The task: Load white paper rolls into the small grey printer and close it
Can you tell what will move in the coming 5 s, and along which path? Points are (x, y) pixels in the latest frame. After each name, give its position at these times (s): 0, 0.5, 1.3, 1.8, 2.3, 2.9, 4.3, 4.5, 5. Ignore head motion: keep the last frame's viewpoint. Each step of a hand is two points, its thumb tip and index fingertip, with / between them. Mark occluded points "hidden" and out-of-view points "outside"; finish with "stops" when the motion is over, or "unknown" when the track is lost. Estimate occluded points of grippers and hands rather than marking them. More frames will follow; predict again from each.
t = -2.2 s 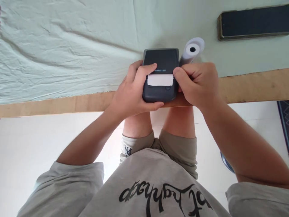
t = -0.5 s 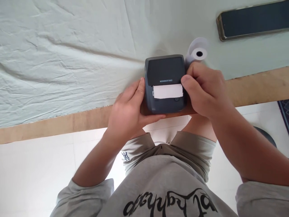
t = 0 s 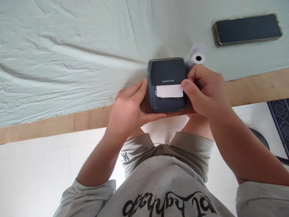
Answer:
small grey printer: (168, 85) (168, 86) (167, 82) (167, 79) stops
white paper roll with wide black core: (169, 91) (169, 91) (167, 79) (243, 49) (232, 52) (218, 56) (226, 48) stops
white paper roll with narrow core: (196, 59) (196, 59) (196, 59) (196, 59) (196, 59) (196, 59) (192, 69) (193, 70) (195, 69)
left hand: (168, 114)/(154, 81) (159, 106)/(152, 80) (157, 104)/(150, 79) (156, 102)/(150, 80) (155, 102)/(147, 81) stops
right hand: (175, 79)/(191, 88) (172, 80)/(197, 85) (162, 52)/(166, 55) (249, 38)/(243, 43) unknown

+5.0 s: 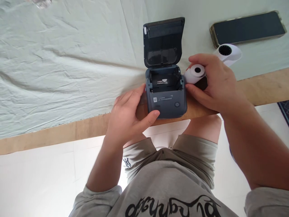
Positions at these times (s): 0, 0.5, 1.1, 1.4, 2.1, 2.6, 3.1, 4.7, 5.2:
small grey printer: (166, 84) (166, 84) (166, 85) (166, 85) (166, 85) (165, 87) (166, 88) (166, 91) (167, 91)
white paper roll with narrow core: (194, 74) (194, 76) (195, 77) (195, 76) (195, 77) (169, 70) (166, 81) (167, 95) (167, 95)
left hand: (153, 108)/(146, 85) (153, 109)/(145, 85) (154, 109)/(145, 85) (156, 110)/(146, 86) (156, 109)/(147, 86) (156, 111)/(148, 86) (157, 110)/(151, 86) (157, 102)/(158, 88) (160, 106)/(157, 86)
right hand: (187, 88)/(188, 59) (185, 87)/(182, 70) (185, 86)/(183, 72) (189, 86)/(183, 69) (186, 86)/(180, 70) (171, 77)/(161, 67) (173, 79)/(171, 83) (171, 85)/(164, 67) (173, 82)/(162, 68)

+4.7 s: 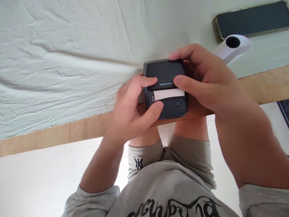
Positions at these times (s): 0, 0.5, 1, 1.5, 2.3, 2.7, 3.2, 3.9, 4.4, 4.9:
small grey printer: (166, 89) (167, 89) (166, 89) (166, 89) (165, 85) (166, 83) (167, 84) (166, 83) (167, 83) (165, 85)
white paper roll with wide black core: (228, 50) (228, 50) (228, 50) (228, 50) (228, 50) (228, 50) (228, 50) (228, 50) (230, 52) (210, 59)
white paper roll with narrow core: (168, 94) (168, 94) (168, 94) (168, 94) (168, 94) (166, 81) (176, 75) (194, 64) (197, 64) hidden
left hand: (156, 101)/(157, 85) (160, 105)/(156, 84) unknown
right hand: (171, 82)/(164, 63) (174, 78)/(161, 64) (182, 72)/(165, 60) (174, 72)/(164, 59) (178, 51)/(173, 30) (158, 83)/(161, 70) unknown

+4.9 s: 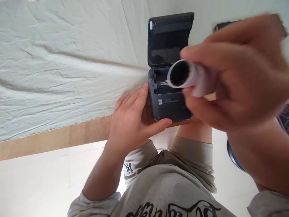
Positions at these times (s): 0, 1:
white paper roll with wide black core: (213, 65) (169, 79)

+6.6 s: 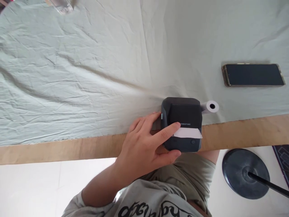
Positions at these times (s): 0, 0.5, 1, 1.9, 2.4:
small grey printer: (182, 124) (182, 123) (181, 121) (180, 118) (183, 121)
left hand: (177, 147)/(177, 125) (176, 143)/(176, 122) (174, 141)/(174, 118) (173, 145)/(161, 106) (174, 143)/(163, 107)

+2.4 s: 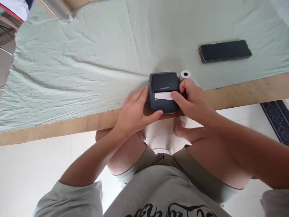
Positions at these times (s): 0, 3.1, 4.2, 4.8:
small grey printer: (164, 93) (162, 84) (161, 89) (162, 87)
white paper roll with narrow core: (185, 76) (185, 76) (171, 80) (163, 85)
left hand: (160, 112)/(150, 87) (152, 109)/(156, 76) (154, 108)/(155, 77) (154, 100)/(151, 79)
right hand: (169, 94)/(182, 95) (183, 87)/(184, 71) (172, 81)/(167, 78) (166, 83)/(166, 85)

